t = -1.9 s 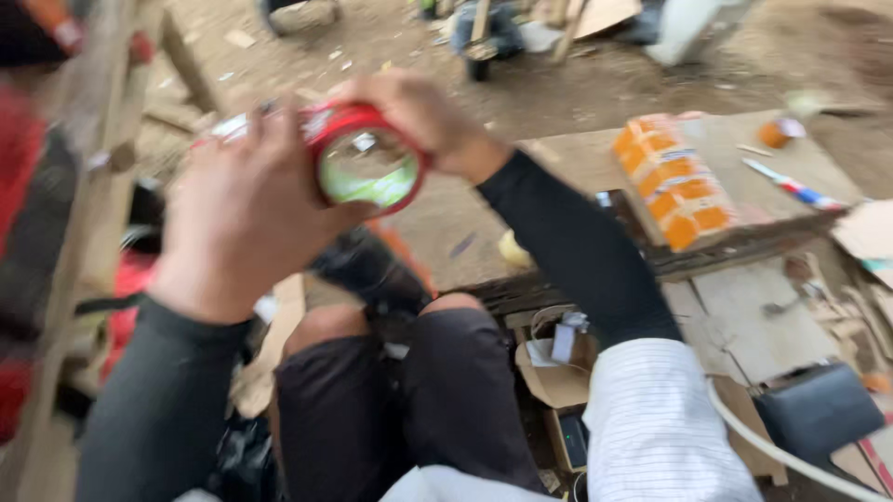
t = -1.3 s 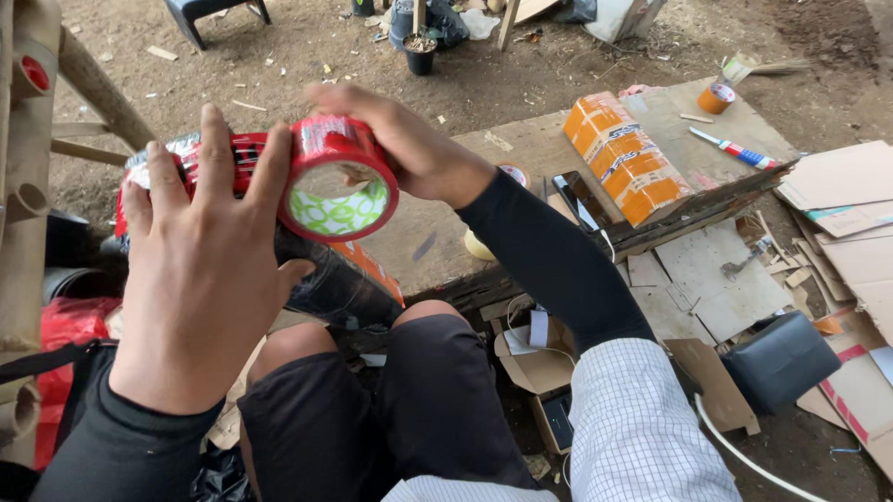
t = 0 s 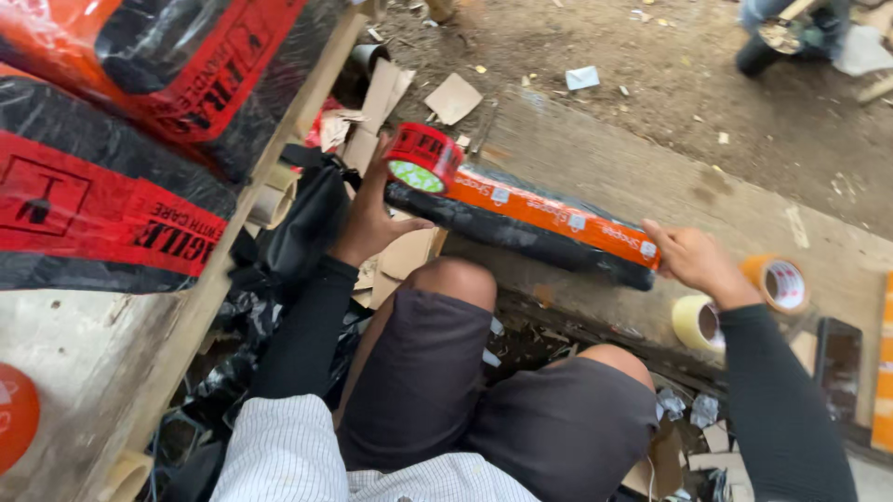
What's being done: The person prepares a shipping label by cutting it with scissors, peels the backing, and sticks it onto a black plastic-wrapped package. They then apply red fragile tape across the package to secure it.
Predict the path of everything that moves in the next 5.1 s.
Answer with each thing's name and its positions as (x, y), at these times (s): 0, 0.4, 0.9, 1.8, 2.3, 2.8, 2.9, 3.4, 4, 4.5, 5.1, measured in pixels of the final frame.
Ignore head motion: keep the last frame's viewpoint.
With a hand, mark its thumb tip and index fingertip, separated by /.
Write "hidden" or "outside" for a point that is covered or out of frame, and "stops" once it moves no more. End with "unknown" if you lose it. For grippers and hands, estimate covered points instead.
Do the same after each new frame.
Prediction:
long black plastic-wrapped package: (523, 223) (531, 227) (533, 230) (524, 228) (516, 230) (537, 233) (535, 229) (510, 234) stops
red fragile tape roll: (423, 158) (425, 153) (444, 161) (479, 182) (592, 222) (781, 230) (784, 182) (783, 254) (735, 279) (711, 281) (698, 281)
left hand: (430, 223)/(392, 142) (427, 217)/(390, 136) (403, 138)/(405, 145) (410, 142)/(408, 150) (410, 146)/(407, 153) (431, 191)/(419, 153) (427, 186)/(419, 156) (399, 193)/(401, 182) (393, 203)/(407, 193) (396, 205)/(407, 196) (402, 202)/(411, 196)
right hand: (644, 222)/(656, 256) (449, 190)/(461, 139) (448, 184)/(456, 159) (477, 201)/(484, 179) (576, 213)/(584, 209) (786, 182)/(765, 207) (803, 140)/(775, 166) (825, 226)/(812, 245) (744, 258)/(746, 277) (717, 266)/(723, 278) (697, 267)/(706, 277)

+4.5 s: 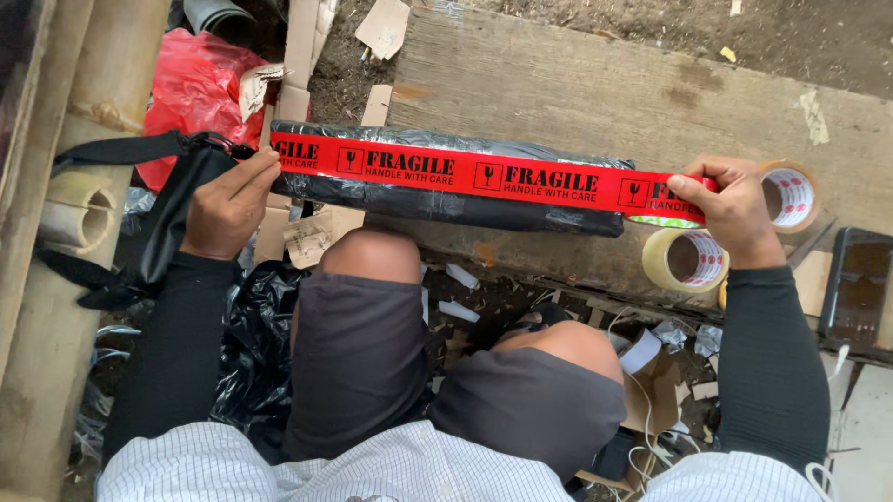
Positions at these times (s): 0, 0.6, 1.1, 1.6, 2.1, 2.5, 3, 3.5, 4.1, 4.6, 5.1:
long black plastic-wrapped package: (449, 181) (453, 181) (454, 176) (448, 173) (453, 170) (416, 173) (416, 173) (416, 173) (416, 173) (416, 173) (437, 158)
red fragile tape roll: (670, 201) (659, 202) (649, 196) (656, 200) (653, 193) (666, 198) (671, 206) (666, 164) (675, 155) (678, 123) (351, 15)
small metal cutter blade: hidden hidden hidden hidden hidden hidden hidden hidden (646, 185) (603, 249) (603, 249)
left hand: (269, 175)/(275, 163) (271, 171)/(277, 162) (393, 174)/(335, 102) (613, 229)/(632, 163) (611, 221)/(626, 176) (624, 196)/(657, 155) (648, 214)/(655, 208) (634, 170)/(659, 147) (641, 167)/(666, 150) (646, 150)/(671, 118) (373, 74)/(353, 30)
right hand: (675, 182)/(684, 196) (657, 185)/(668, 196) (629, 186)/(655, 183) (649, 186)/(661, 191) (652, 218)/(660, 181) (671, 212)/(711, 186) (688, 229)/(725, 208) (591, 262)/(590, 232) (655, 208)/(656, 189) (619, 225)/(634, 207) (588, 156)/(582, 155)

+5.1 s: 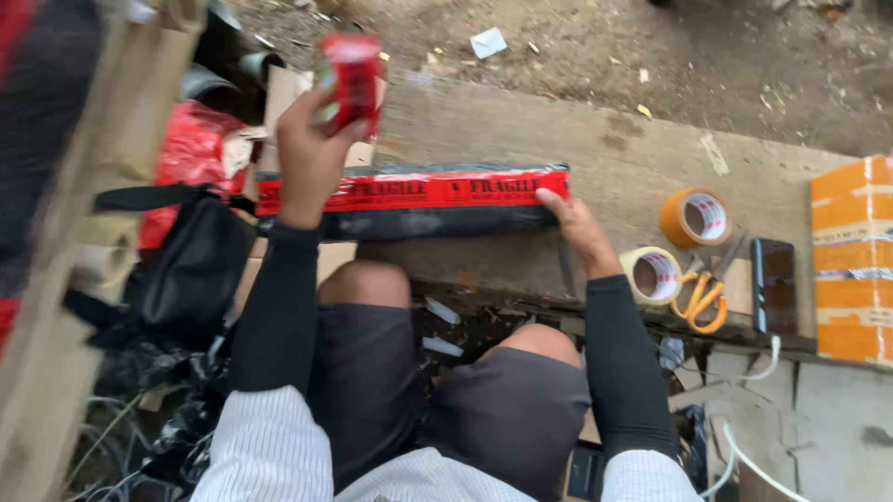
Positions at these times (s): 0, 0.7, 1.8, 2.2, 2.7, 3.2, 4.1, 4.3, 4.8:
long black plastic-wrapped package: (416, 201) (451, 207) stops
red fragile tape roll: (350, 84) (269, 168) (265, 222) (504, 405) (550, 391) (526, 279) (424, 122) (399, 131) (442, 141)
left hand: (367, 129)/(351, 95) (264, 189)/(259, 163) (294, 267)/(282, 239) (469, 417)/(497, 376) (528, 347)/(556, 310) (524, 241)/(535, 203) (366, 110)/(344, 96) (342, 97)/(313, 80) (388, 87)/(370, 65)
right hand: (546, 192)/(540, 192) (580, 148)/(611, 169) (431, 264)/(445, 155) (525, 413)/(527, 378) (544, 466)/(570, 422) (526, 254)/(523, 231) (681, 208)/(691, 201) (720, 211)/(723, 198) (472, 257)/(492, 180)

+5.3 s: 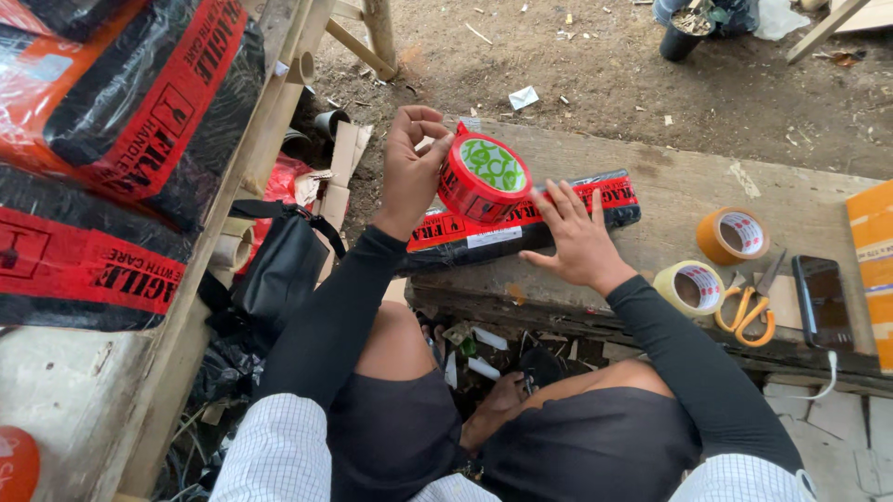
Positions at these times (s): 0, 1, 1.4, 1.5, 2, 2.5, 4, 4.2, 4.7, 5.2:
long black plastic-wrapped package: (509, 226) (496, 226) (506, 219) (503, 218) (526, 183) (515, 194) (399, 276) stops
red fragile tape roll: (484, 177) (573, 185) (667, 182) (659, 189) (655, 199) hidden hidden (627, 215) stops
bunch of white shipping labels: hidden hidden hidden hidden hidden outside (106, 312) (371, 408) (435, 276) (391, 275)
left hand: (450, 135)/(437, 119) (499, 135)/(485, 111) (504, 267)/(508, 184) (506, 258)/(505, 183) (543, 226)/(519, 151) (514, 258)/(495, 216) outside (313, 481)/(318, 453) outside outside/(3, 496)
right hand: (525, 261)/(539, 192) (602, 218)/(605, 188) (657, 197)/(658, 181) (647, 206)/(648, 191) (647, 201)/(668, 176) (550, 228)/(542, 183) (439, 309)/(417, 249) (368, 432)/(346, 395) (434, 292)/(417, 281) (391, 291)/(367, 278)

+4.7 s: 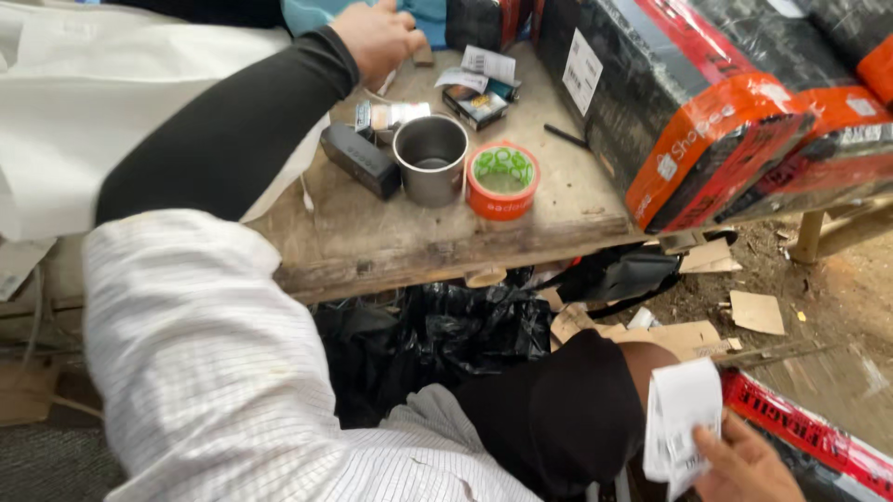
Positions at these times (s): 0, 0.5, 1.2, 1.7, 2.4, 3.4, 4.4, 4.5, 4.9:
bunch of white shipping labels: (682, 423) (699, 389) (651, 496) outside (609, 454) (626, 410) (614, 399) stops
white shipping label: (460, 128) (545, 186) (607, 368) (584, 368) (547, 399) hidden hidden hidden hidden
left hand: (388, 74)/(419, 41) (509, 278)/(526, 232) (614, 361)/(638, 352) (601, 362)/(616, 356) (605, 398)/(602, 401) (607, 423)/(620, 407) (603, 397)/(612, 404) stops
right hand: (696, 437)/(682, 411) (734, 412)/(723, 379) (661, 476)/(649, 470) outside (624, 434)/(629, 402) (678, 382)/(692, 413) (652, 385)/(669, 367) stops

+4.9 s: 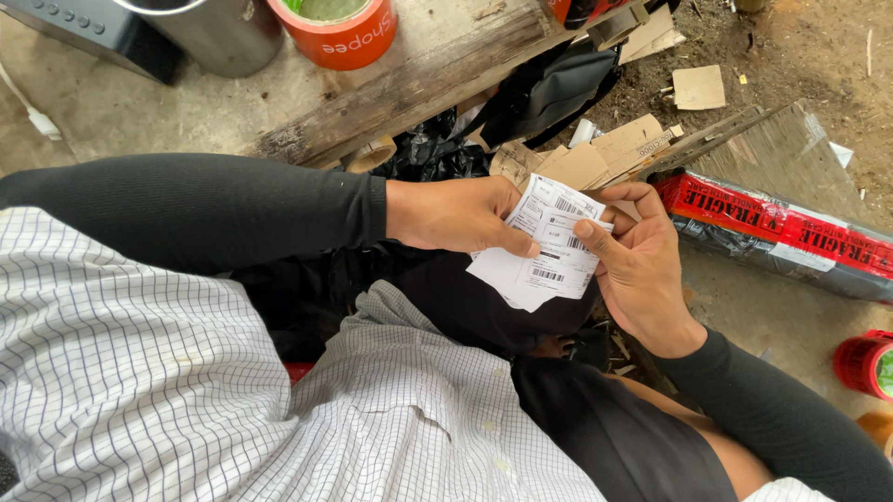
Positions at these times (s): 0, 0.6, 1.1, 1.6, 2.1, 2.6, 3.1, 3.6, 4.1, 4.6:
bunch of white shipping labels: (551, 243) outside outside hidden hidden hidden hidden hidden hidden hidden
curled white shipping labels: hidden hidden outside (629, 10) (588, 244) (560, 277) (518, 264) (516, 266) (543, 251) (536, 250)
left hand: (534, 253)/(548, 255) outside outside (526, 166)/(585, 124) (510, 203)/(559, 193) (553, 266)/(550, 239) (529, 241)/(513, 229) (523, 244)/(508, 233) (518, 238)/(507, 225) (515, 234)/(500, 222)
right hand: (586, 224)/(604, 198) (629, 195)/(607, 202) (616, 201)/(601, 211) (669, 232)/(612, 182) (601, 233)/(615, 201) (585, 261)/(580, 256) (571, 268)/(584, 251) (568, 271)/(584, 257) (596, 241)/(607, 222) (594, 240)/(604, 223)

